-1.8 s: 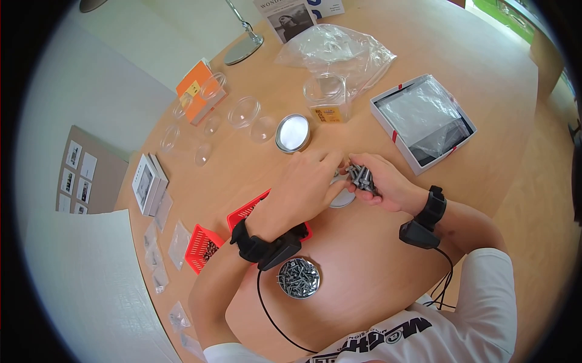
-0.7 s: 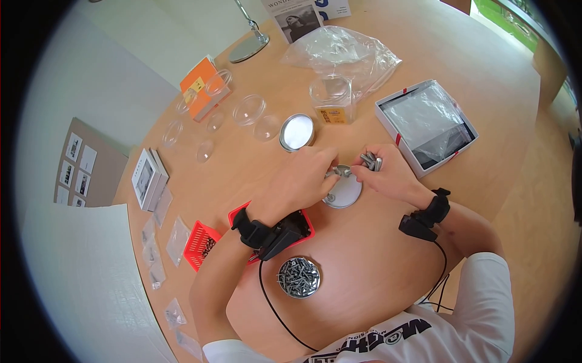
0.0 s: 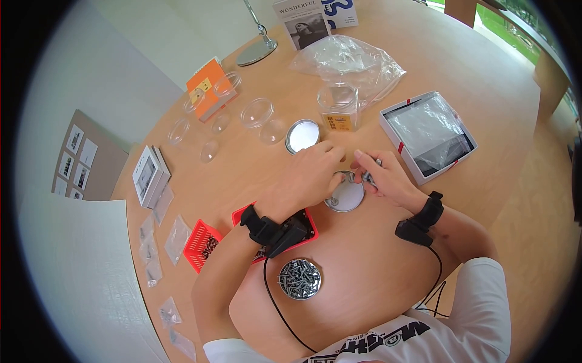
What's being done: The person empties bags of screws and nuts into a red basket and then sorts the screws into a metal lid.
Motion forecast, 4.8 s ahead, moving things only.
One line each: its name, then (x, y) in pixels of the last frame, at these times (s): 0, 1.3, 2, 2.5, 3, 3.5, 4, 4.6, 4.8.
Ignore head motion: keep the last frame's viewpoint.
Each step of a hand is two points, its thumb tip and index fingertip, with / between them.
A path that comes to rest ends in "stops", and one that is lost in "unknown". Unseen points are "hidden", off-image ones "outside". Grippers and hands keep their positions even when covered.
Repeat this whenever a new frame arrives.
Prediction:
bunch of grey metal screws: (370, 175) (384, 162) (382, 169) (383, 166) (383, 167) (377, 191) (381, 171) (381, 173) (379, 182)
left hand: (340, 175)/(338, 161) (348, 183)/(352, 175) (357, 168)/(350, 160) (353, 192)/(355, 186) (367, 178)/(368, 165) (372, 186)/(369, 175) (350, 196)/(346, 189) (362, 182)/(359, 171) (365, 174)/(367, 160)
right hand: (356, 155)/(354, 172) (375, 145)/(375, 154) (370, 149)/(367, 159) (374, 145)/(370, 157) (382, 133)/(369, 162) (372, 146)/(359, 187) (378, 138)/(369, 166) (380, 135)/(367, 168) (377, 139)/(364, 177)

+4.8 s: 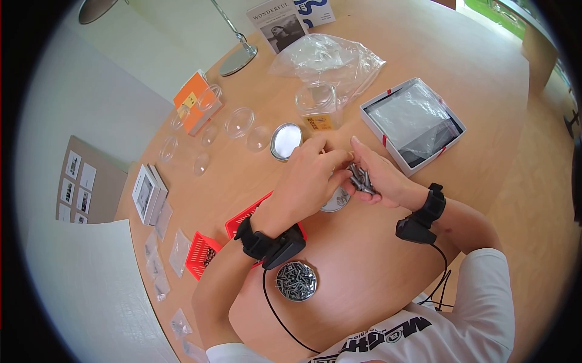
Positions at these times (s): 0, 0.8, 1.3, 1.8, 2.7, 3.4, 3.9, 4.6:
bunch of grey metal screws: (361, 179) (364, 173) (362, 166) (363, 168) (368, 169) (363, 173) (366, 166) (365, 168)
left hand: (345, 173)/(346, 158) (323, 167)/(316, 161) (329, 184)/(325, 176) (338, 169)/(333, 161) (324, 194)/(316, 188) (360, 190)/(353, 180) (345, 174)/(339, 165) (330, 189)/(335, 181)
right hand: (354, 136)/(345, 176) (349, 155)/(342, 170) (351, 152)/(346, 160) (341, 164)/(340, 165) (357, 152)/(350, 152) (352, 155)/(343, 159) (361, 153)/(356, 146) (361, 155)/(353, 145)

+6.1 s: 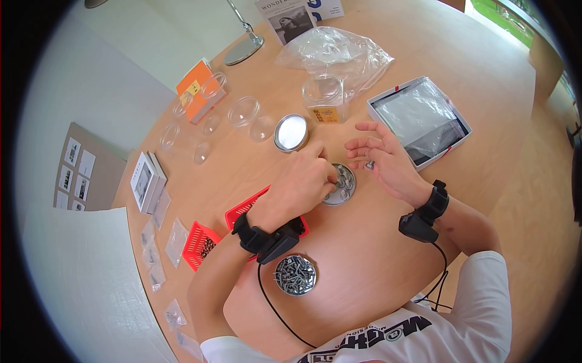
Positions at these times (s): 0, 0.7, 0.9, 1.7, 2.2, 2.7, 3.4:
bunch of grey metal screws: (370, 164) (366, 167) (361, 175) hidden hidden hidden hidden
left hand: (330, 187)/(332, 181) (330, 193)/(331, 183) (349, 185)/(340, 174) (331, 202)/(329, 195) (326, 202)/(327, 196) (281, 231)/(277, 224) (264, 284)/(262, 283)
right hand: (365, 151)/(356, 126) (357, 149)/(354, 126) (355, 158)/(353, 124) (366, 170)/(360, 135) (361, 183)/(353, 154) (363, 175)/(357, 146) (349, 252)/(349, 248)

